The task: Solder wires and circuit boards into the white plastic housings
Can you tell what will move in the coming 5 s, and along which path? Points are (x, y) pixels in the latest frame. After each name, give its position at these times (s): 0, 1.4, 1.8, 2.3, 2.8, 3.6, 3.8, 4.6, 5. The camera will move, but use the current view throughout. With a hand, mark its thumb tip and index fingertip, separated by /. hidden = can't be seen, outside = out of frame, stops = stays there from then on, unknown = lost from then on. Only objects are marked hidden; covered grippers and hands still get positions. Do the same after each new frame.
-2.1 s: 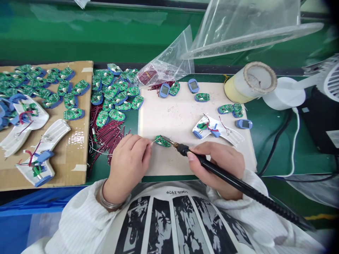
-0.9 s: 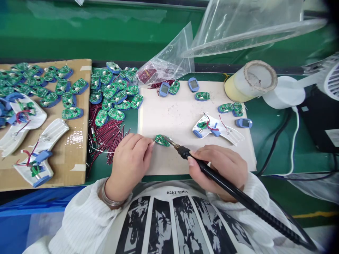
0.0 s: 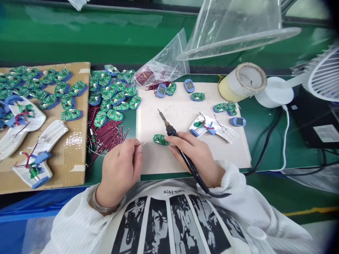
black soldering iron: (180, 147) (205, 186) (202, 187) (204, 188) (204, 189) (204, 188) (205, 190) (174, 157) (164, 147)
silver solder wire: (142, 144) (149, 157) (149, 157) (150, 156) (150, 156) (152, 154) (153, 155) (151, 153) (141, 149)
left hand: (139, 148)/(140, 146) (145, 160)/(148, 161) (145, 160)/(148, 161) (147, 158)/(148, 160) (147, 158)/(148, 160) (149, 157)/(150, 158) (149, 158)/(151, 158) (146, 157)/(148, 158) (138, 152)/(140, 154)
right hand: (175, 147)/(166, 140) (189, 173)/(189, 173) (189, 174)/(188, 174) (189, 175)/(190, 175) (189, 176)/(190, 177) stops

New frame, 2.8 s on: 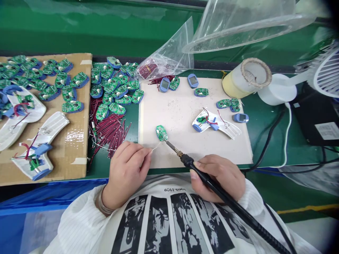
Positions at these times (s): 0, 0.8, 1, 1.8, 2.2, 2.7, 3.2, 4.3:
black soldering iron: (209, 181) (209, 180) (210, 182) (178, 151) (167, 141) (199, 134) (204, 135) (223, 142)
silver solder wire: (154, 148) (156, 147) (157, 147) (155, 145) (145, 142) (128, 147) (128, 147) hidden
green circuit board in blue shell: (137, 97) (137, 97) (137, 97) (137, 97) (137, 97) (138, 93) (145, 107) hidden
left hand: (150, 152)/(151, 153) (151, 151)/(153, 152) (152, 151)/(154, 152) (149, 150)/(152, 151) (141, 146)/(142, 148) (142, 100)/(135, 99) (144, 111)/(143, 100) (166, 88)/(158, 86)

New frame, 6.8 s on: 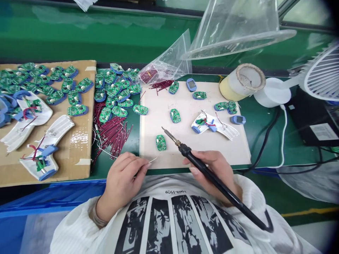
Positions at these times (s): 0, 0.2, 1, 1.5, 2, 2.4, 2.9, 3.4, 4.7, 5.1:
black soldering iron: (207, 171) (211, 184) (213, 177) (213, 176) (213, 175) (213, 177) (213, 178) (213, 176) (209, 199) (205, 197)
silver solder wire: (151, 161) (151, 161) (156, 148) (157, 147) (157, 146) (157, 147) (157, 147) (152, 154) (153, 161) (154, 160)
left hand: (147, 164)/(149, 164) (146, 165)/(149, 166) (152, 152)/(153, 151) (152, 151)/(153, 151) (152, 151)/(154, 151) (152, 152)/(153, 152) (152, 152)/(154, 152) (145, 158)/(148, 157) (147, 166)/(150, 166) (148, 165)/(150, 165)
right hand: (190, 166)/(191, 152) (195, 178)/(196, 170) (195, 164)/(195, 162) (194, 164)/(196, 162) (194, 163)/(196, 161) (195, 164)/(196, 162) (194, 166)/(194, 163) (198, 165)/(197, 161) (192, 184)/(196, 187) (190, 182)/(193, 186)

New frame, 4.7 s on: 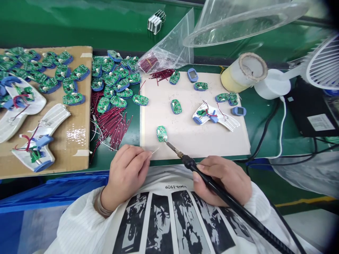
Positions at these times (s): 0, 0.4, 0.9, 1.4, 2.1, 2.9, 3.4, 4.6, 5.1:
black soldering iron: (213, 185) (209, 183) (210, 184) (220, 185) (251, 159) (284, 148) hidden (227, 182) (244, 174)
silver solder wire: (154, 152) (154, 151) (156, 150) (155, 149) (113, 134) (113, 134) (113, 134) (154, 152) (117, 138)
green circuit board in blue shell: (162, 133) (162, 133) (162, 133) (162, 133) (162, 125) (168, 108) stops
green circuit board in blue shell: (175, 78) (175, 78) (175, 78) (175, 78) (175, 78) (175, 76) (173, 134) (169, 139) (169, 138)
left hand: (148, 157)/(151, 156) (149, 155)/(152, 155) (150, 154)/(153, 154) (147, 154)/(151, 153) (160, 132)/(156, 118) (177, 83)/(167, 83) (175, 138)/(165, 135) (150, 155)/(150, 156) (166, 146)/(168, 130)
right hand: (195, 171)/(200, 173) (193, 170)/(197, 172) (194, 171)/(198, 173) (203, 170)/(206, 169) (230, 147)/(239, 144) (261, 137)/(271, 131) unknown

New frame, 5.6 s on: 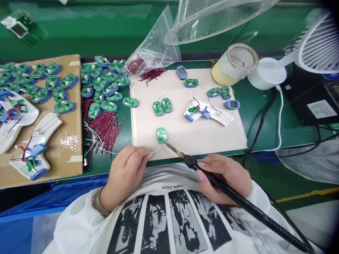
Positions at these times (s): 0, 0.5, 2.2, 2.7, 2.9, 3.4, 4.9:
black soldering iron: (218, 183) (211, 184) (212, 186) (209, 185) (212, 180) (218, 170) (215, 162)
silver solder wire: (153, 152) (155, 151) (157, 150) (157, 149) (157, 148) (157, 138) (157, 138)
left hand: (147, 155)/(149, 156) (150, 156)/(151, 157) (152, 155)/(153, 155) (152, 154)/(154, 154) (152, 152)/(154, 153) (153, 141)/(154, 142) (153, 139)/(155, 141)
right hand: (200, 170)/(201, 168) (195, 172)/(194, 171) (197, 173)/(199, 174) (195, 171)/(197, 174) unknown

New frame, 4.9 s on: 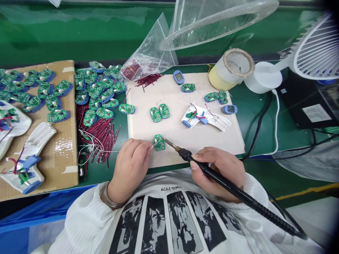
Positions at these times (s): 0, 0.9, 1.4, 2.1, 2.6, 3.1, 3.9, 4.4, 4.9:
black soldering iron: (213, 174) (213, 177) (212, 177) (219, 180) (219, 178) (218, 177) (217, 178) (233, 178) (268, 145)
silver solder wire: (154, 145) (155, 145) (155, 145) (156, 145) (156, 145) (156, 145) (156, 145) (139, 149) hidden
left hand: (150, 148)/(152, 149) (150, 149)/(153, 150) (150, 148)/(153, 149) (151, 148)/(153, 149) (152, 148)/(153, 149) (152, 147)/(153, 149) (152, 147)/(153, 148) (133, 147)/(132, 155) (153, 146)/(150, 136)
right hand: (195, 161)/(195, 161) (197, 162)/(196, 164) (195, 164)/(194, 164) (199, 166)/(200, 168) (199, 165)/(201, 166) (196, 163)/(197, 164) (197, 165)/(197, 165) (211, 164)/(215, 166) (251, 142)/(245, 134)

